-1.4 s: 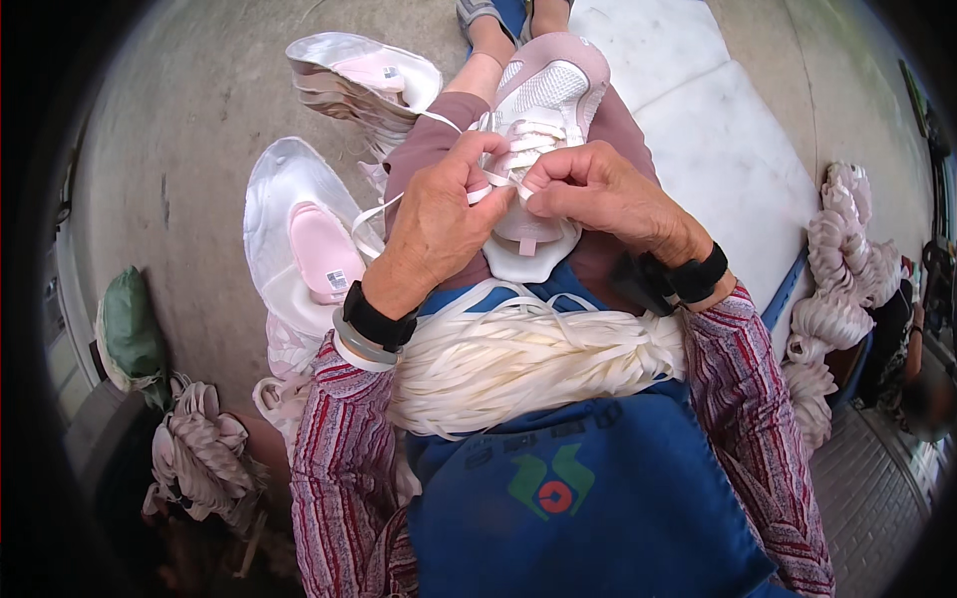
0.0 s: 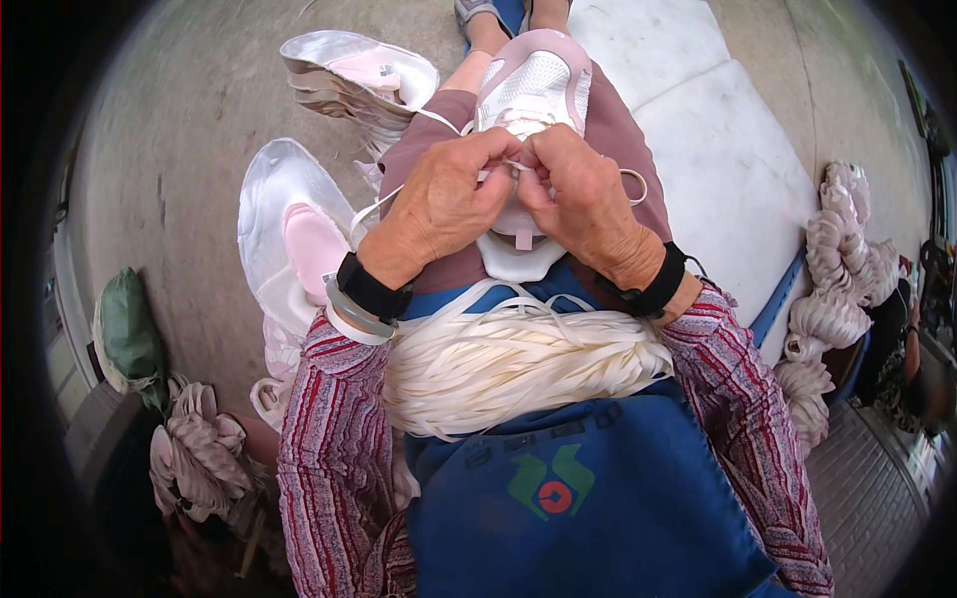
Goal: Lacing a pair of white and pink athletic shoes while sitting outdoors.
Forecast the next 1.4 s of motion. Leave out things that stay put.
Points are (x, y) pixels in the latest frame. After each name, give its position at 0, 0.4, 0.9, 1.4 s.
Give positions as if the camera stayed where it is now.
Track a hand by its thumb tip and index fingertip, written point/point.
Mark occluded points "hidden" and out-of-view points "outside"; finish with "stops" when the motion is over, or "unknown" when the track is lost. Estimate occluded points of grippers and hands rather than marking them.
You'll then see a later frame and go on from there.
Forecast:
left hand: (508, 165)/(512, 150) (509, 172)/(504, 172) (506, 162)/(508, 148) (511, 155)/(512, 161)

